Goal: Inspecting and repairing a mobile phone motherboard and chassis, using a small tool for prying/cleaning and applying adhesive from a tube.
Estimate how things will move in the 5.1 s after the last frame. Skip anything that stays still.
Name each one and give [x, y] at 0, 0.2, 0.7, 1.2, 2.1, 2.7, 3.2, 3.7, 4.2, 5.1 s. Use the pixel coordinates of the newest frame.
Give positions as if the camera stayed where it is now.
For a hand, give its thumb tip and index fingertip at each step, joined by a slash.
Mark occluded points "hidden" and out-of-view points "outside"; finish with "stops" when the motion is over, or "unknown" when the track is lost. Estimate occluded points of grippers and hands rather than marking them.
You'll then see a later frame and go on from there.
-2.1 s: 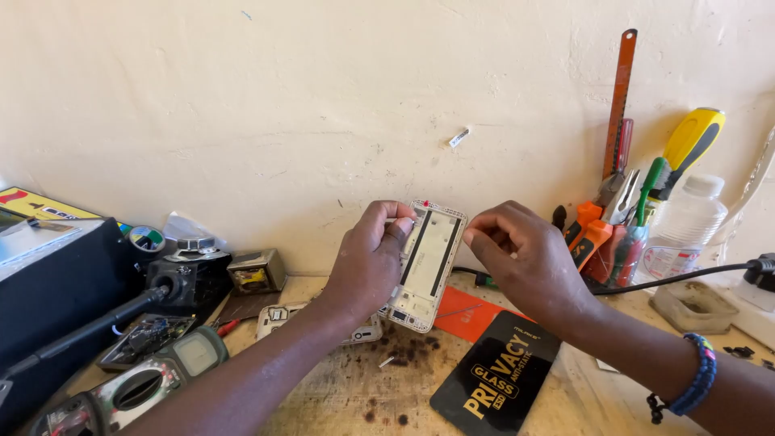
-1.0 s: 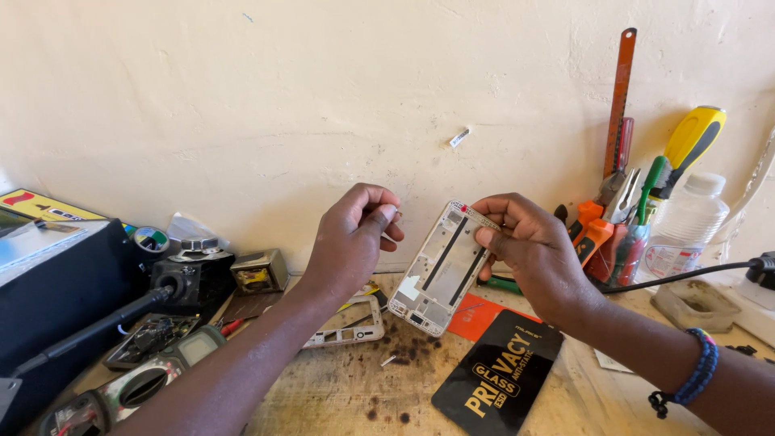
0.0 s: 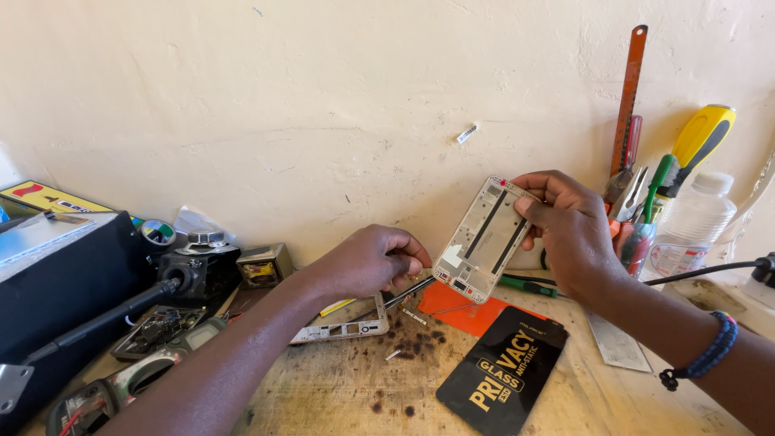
white and silver phone chassis: [487, 240] [484, 241] [485, 243] [482, 244] [463, 237] [431, 216] [428, 218] [432, 222] [424, 213] [421, 217]
tiny phone component: [423, 268] [419, 266] [406, 273] hidden hidden hidden hidden hidden hidden hidden
left hand: [415, 265]/[425, 265] [411, 258]/[421, 263] [410, 262]/[415, 266] [407, 265]/[409, 271] [443, 242]/[445, 240] [423, 230]/[423, 215] [422, 233]/[421, 218] [430, 238]/[417, 220] [428, 231]/[410, 216] [418, 237]/[405, 228]
right hand: [523, 203]/[516, 186] [522, 203]/[513, 187] [520, 205]/[512, 188] [519, 207]/[509, 191] [499, 210]/[492, 190] [463, 305]/[451, 299] [460, 310]/[466, 302] [464, 309]/[465, 307] [465, 307]/[468, 305] [470, 309]/[475, 312]

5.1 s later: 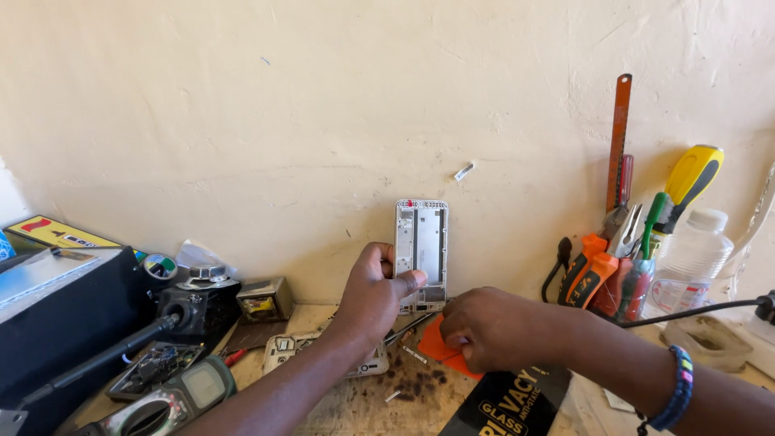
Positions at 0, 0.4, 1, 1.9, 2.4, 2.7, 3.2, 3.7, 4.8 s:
white and silver phone chassis: [421, 254] [420, 255] [417, 255] [397, 229] [397, 253] [397, 256] [391, 249] stops
thin metal needle: hidden hidden hidden [468, 254] [465, 263] [459, 265] [464, 283] [443, 271] [445, 280]
left hand: [418, 274]/[405, 265] [419, 275]/[406, 266] [417, 274]/[404, 260] [410, 247]/[397, 235] [419, 270]/[414, 264] [418, 272]/[416, 266] [406, 254]/[403, 242] [403, 246]/[395, 238] [407, 247]/[402, 234]
right hand: [472, 348]/[477, 351] [479, 346]/[485, 352] [487, 306]/[476, 313] [473, 270]/[461, 265] [465, 281]/[462, 278] [462, 286]/[452, 279] [474, 277]/[450, 272] [456, 273]/[448, 265] [457, 276]/[452, 272]

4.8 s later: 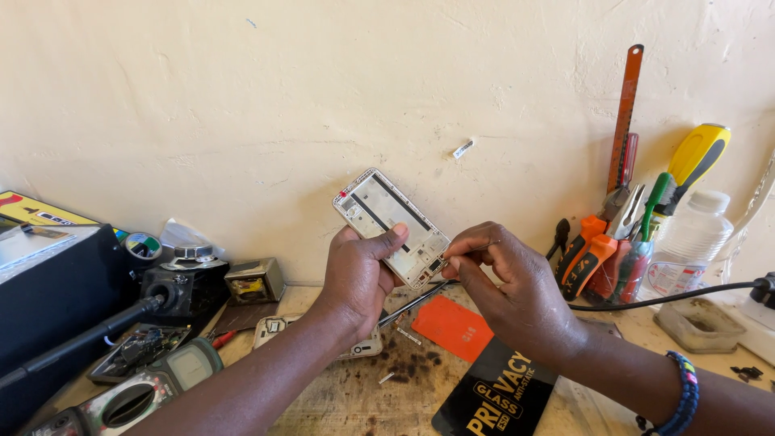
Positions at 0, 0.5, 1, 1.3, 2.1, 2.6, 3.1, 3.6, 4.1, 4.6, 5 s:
white and silver phone chassis: [391, 226] [393, 226] [394, 233] [395, 237] [397, 237] [403, 236] [436, 227] [451, 276] [432, 283] [430, 299] [434, 299]
thin metal needle: [444, 262] [445, 263] [446, 267] [461, 269] [474, 256] hidden hidden hidden [484, 247] [470, 222] [450, 244]
left hand: [404, 228]/[399, 215] [406, 228]/[398, 223] [409, 238]/[407, 226] [411, 240]/[410, 228] [423, 236]/[404, 225] [420, 229]/[407, 223] [372, 200]/[420, 268] [423, 215]/[428, 226] [429, 235]/[426, 210] [426, 252]/[429, 239] [432, 253]/[434, 238]
right hand: [456, 258]/[451, 255] [454, 264]/[449, 256] [460, 272]/[452, 269] [458, 268]/[449, 265] [460, 266]/[455, 261] [479, 239]/[457, 230] [486, 232]/[470, 222] [488, 226]/[469, 232] [476, 252]/[466, 216] [474, 227]/[454, 207] [472, 256]/[454, 238]

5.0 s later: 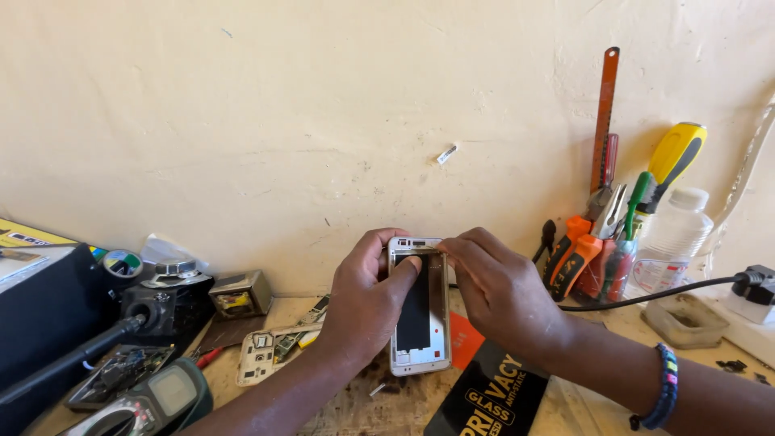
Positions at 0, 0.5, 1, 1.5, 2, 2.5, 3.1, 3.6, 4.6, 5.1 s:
left hand: [414, 258]/[417, 243] [416, 258]/[423, 239] [420, 260]/[426, 238] [421, 260]/[426, 237] [423, 260]/[423, 237] [427, 261]/[430, 235] stops
right hand: [455, 260]/[437, 242] [460, 264]/[441, 237] [462, 264]/[440, 239] [460, 268]/[440, 240] [458, 263]/[442, 240] [463, 263]/[439, 241] [471, 262]/[443, 247] [465, 259]/[442, 247] [473, 261]/[445, 253] [459, 248]/[448, 252]

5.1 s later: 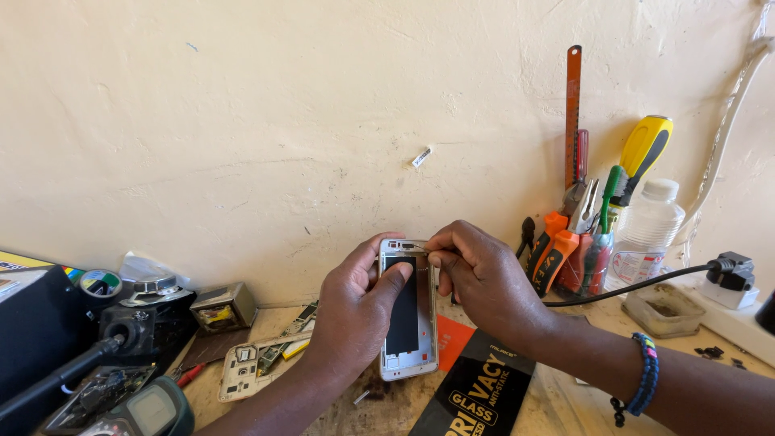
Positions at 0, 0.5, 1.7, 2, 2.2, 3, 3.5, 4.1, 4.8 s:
white and silver phone chassis: [408, 308] [407, 307] [408, 308] [408, 307] [407, 308] [404, 299] [403, 300] [396, 294] [380, 281]
thin metal needle: [421, 249] [420, 248] [425, 250] [426, 249] [428, 248] [443, 229] [442, 242] [432, 283] [423, 256]
left hand: [403, 265]/[408, 239] [403, 264]/[408, 239] [406, 266]/[412, 240] [405, 265]/[411, 239] [406, 265]/[411, 240] [397, 259]/[406, 242] [398, 257]/[404, 239] [366, 245]/[387, 244] [380, 231]/[338, 213]
right hand: [437, 252]/[426, 257] [436, 253]/[425, 257] [456, 244]/[428, 245] [447, 243]/[429, 245] [448, 244]/[428, 243] [454, 243]/[450, 242] [450, 252]/[434, 233] [430, 266]/[410, 275] [395, 269]/[386, 284]

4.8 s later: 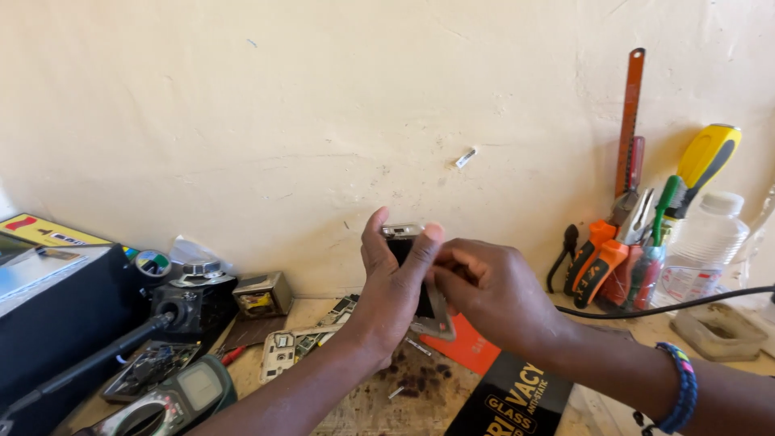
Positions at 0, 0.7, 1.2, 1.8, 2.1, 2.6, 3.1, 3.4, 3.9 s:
white and silver phone chassis: [420, 279] [430, 323] [437, 330] stops
thin metal needle: [464, 257] [456, 223] [438, 251] [438, 257] stops
left hand: [429, 229]/[380, 209] [402, 243]/[451, 244] [410, 248]/[449, 255] [408, 249]/[451, 255] [407, 249]/[451, 253] [408, 250]/[452, 255] [408, 250]/[451, 253] [410, 251]/[451, 251] [410, 252]/[452, 263]
right hand: [436, 268]/[426, 283] [447, 235]/[430, 247] [446, 246]/[436, 248] [449, 251]/[445, 248] [449, 256]/[441, 251] [445, 257]/[440, 253] [447, 257]/[439, 253] [446, 261]/[438, 255] [443, 259]/[432, 255]

